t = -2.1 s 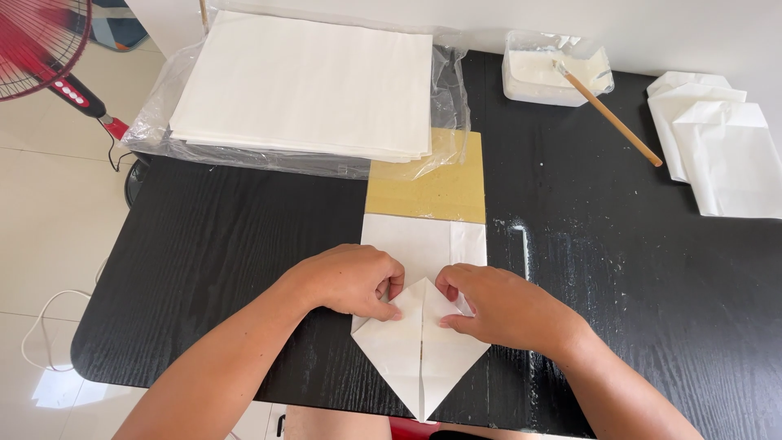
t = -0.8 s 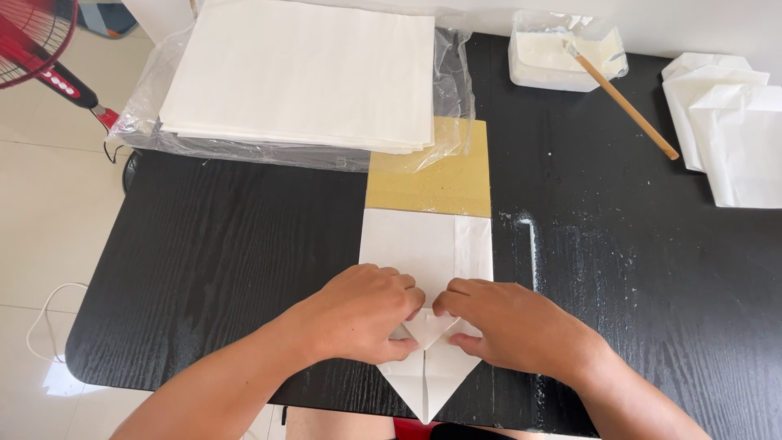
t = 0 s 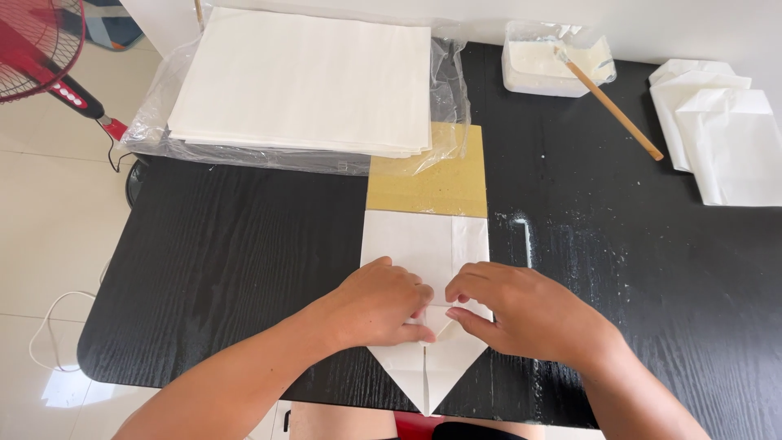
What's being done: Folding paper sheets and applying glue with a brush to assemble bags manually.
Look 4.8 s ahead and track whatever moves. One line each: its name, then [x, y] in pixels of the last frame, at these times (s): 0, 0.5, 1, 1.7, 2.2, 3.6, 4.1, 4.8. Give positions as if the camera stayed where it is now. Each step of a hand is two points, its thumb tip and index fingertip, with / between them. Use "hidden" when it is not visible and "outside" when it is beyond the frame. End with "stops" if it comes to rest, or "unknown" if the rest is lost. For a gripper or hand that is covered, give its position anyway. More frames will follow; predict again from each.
white folded paper bag: [426, 293] [425, 295] [425, 293] [426, 291] [430, 297] [430, 310] [430, 309] [431, 320]
wooden-handled glue brush: [608, 104] [608, 104] [608, 104] [614, 111] [616, 104] [616, 350] [597, 368] outside
yellow cardboard template: [426, 171] [426, 171] [426, 171] [426, 171] [426, 171] [430, 176] [430, 177] [430, 188]
left hand: [432, 340]/[407, 318] [425, 341]/[406, 320] [417, 370]/[396, 338] [426, 334]/[406, 332] [410, 376]/[406, 384] [456, 425]/[403, 322] [455, 428]/[403, 324] [434, 410]/[401, 339]
right hand: [452, 314]/[452, 308] [431, 416]/[446, 346] [439, 359]/[454, 320] [607, 152]/[654, 145] [635, 116]/[630, 101] [678, 353]/[635, 362] [645, 380]/[587, 377] outside

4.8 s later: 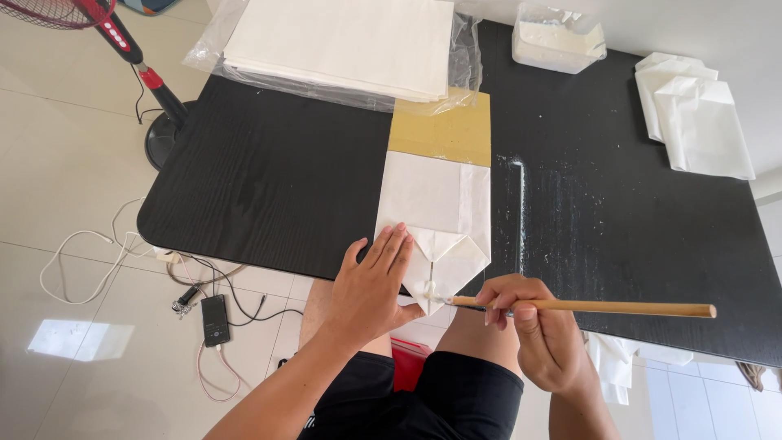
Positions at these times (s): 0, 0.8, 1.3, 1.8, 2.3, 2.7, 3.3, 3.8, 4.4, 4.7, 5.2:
wooden-handled glue brush: [574, 306] [578, 303] [601, 305] [577, 306] [570, 299] [579, 271] [573, 257] [571, 270] [581, 310] [577, 303] [577, 296]
left hand: [430, 303]/[409, 237] [431, 301]/[408, 239] [428, 303]/[409, 241] [434, 302]/[408, 241] [416, 302]/[406, 242] [413, 303]/[405, 241] [412, 300]/[401, 240] [417, 298]/[401, 238] stops
right hand: [525, 307]/[496, 307] [522, 303]/[502, 309] [562, 306]/[540, 314] [528, 313]/[506, 322] [519, 302]/[498, 306] [550, 296]/[529, 305] [535, 291]/[519, 303] [555, 293]/[537, 296] [558, 323]/[537, 324] [532, 310]/[515, 312] [524, 307]/[507, 306]

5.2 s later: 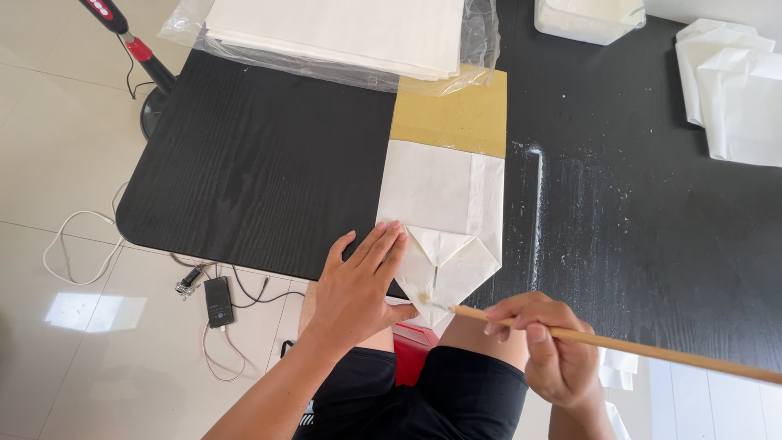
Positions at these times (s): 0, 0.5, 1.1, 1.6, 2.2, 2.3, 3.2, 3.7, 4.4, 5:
wooden-handled glue brush: [605, 341] [590, 325] [618, 350] [614, 340] [621, 340] [626, 339] [624, 345] [625, 335] [632, 319] [631, 310]
left hand: [420, 303]/[403, 237] [424, 306]/[403, 234] [432, 302]/[403, 235] [433, 300]/[403, 235] [424, 307]/[406, 236] [435, 302]/[404, 235] [432, 309]/[405, 236] [441, 307]/[404, 236] [438, 311]/[402, 240] [423, 303]/[401, 241]
right hand: [536, 326]/[517, 323] [536, 313]/[516, 317] [591, 345]/[566, 345] [556, 330]/[538, 337] [566, 331]/[546, 338] [576, 332]/[555, 341] [566, 341]/[548, 318] [559, 333]/[543, 314] [582, 323]/[557, 309] [570, 311]/[546, 301]

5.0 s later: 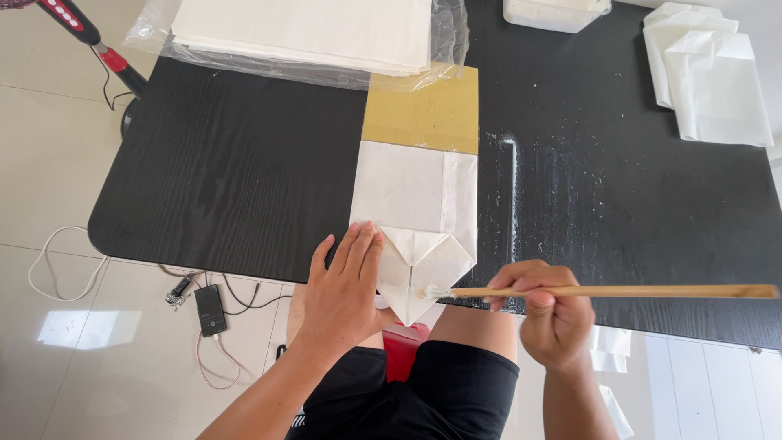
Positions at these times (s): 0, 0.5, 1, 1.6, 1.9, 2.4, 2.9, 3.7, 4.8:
wooden-handled glue brush: [599, 291] [593, 295] [540, 284] [600, 298] [608, 300] [554, 285] [588, 293] [595, 298] [567, 301]
left hand: [405, 297]/[378, 237] [390, 306]/[378, 238] [391, 308]/[376, 238] [388, 306]/[375, 239] [391, 305]/[374, 240] [407, 298]/[375, 237] [405, 298]/[374, 237] [401, 298]/[374, 236] [416, 299]/[374, 236]
right hand: [541, 296]/[519, 288] [545, 295]/[524, 288] [497, 286]/[478, 283] [553, 299]/[530, 294] [573, 300]/[551, 298] [512, 288]/[493, 287] [554, 298]/[527, 291] [571, 299]/[547, 299] [523, 304]/[502, 305]

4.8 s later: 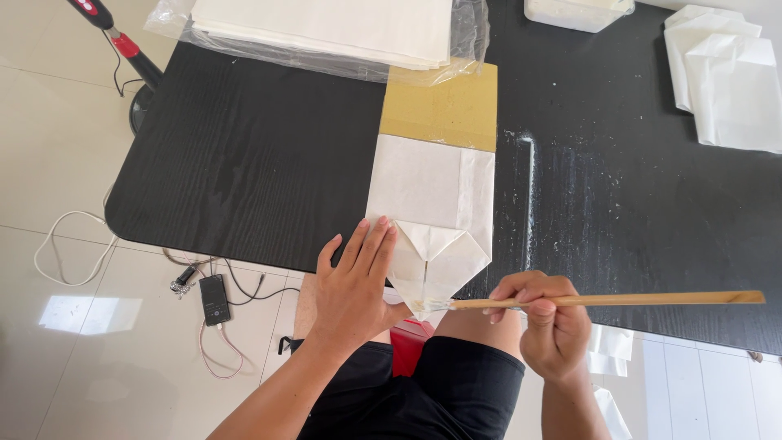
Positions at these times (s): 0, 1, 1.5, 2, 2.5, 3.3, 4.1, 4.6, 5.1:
wooden-handled glue brush: [589, 301] [606, 324] [605, 323] [609, 326] [560, 281] [609, 297] [604, 304] [609, 312] [603, 315]
left hand: [431, 294]/[392, 229] [418, 300]/[395, 231] [425, 304]/[394, 231] [421, 304]/[394, 232] [420, 297]/[397, 235] [421, 291]/[393, 232] [428, 292]/[393, 231] [424, 294]/[392, 231] [413, 303]/[393, 231]
right hand: [544, 302]/[521, 302] [561, 325]/[535, 319] [556, 324]/[530, 321] [573, 323]/[547, 318] [515, 277]/[495, 280] [567, 292]/[544, 290] [555, 299]/[532, 296] [576, 309]/[549, 309] [560, 312]/[535, 312]

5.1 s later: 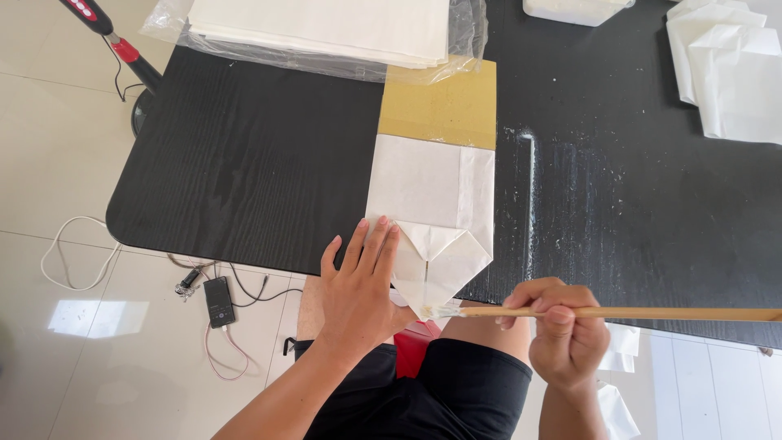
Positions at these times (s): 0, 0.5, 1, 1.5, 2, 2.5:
wooden-handled glue brush: [607, 312] [616, 324] [650, 271] [715, 52] [626, 12] [616, 17]
left hand: [416, 302]/[394, 230] [412, 296]/[395, 232] [445, 300]/[408, 213] [445, 275]/[432, 224] [439, 273]/[426, 264] [440, 269]/[435, 261]
right hand: [563, 309]/[538, 310] [574, 321]/[548, 321] [664, 270]/[635, 259] [674, 23]/[668, 20] [608, 0]/outside [597, 26]/[633, 4]

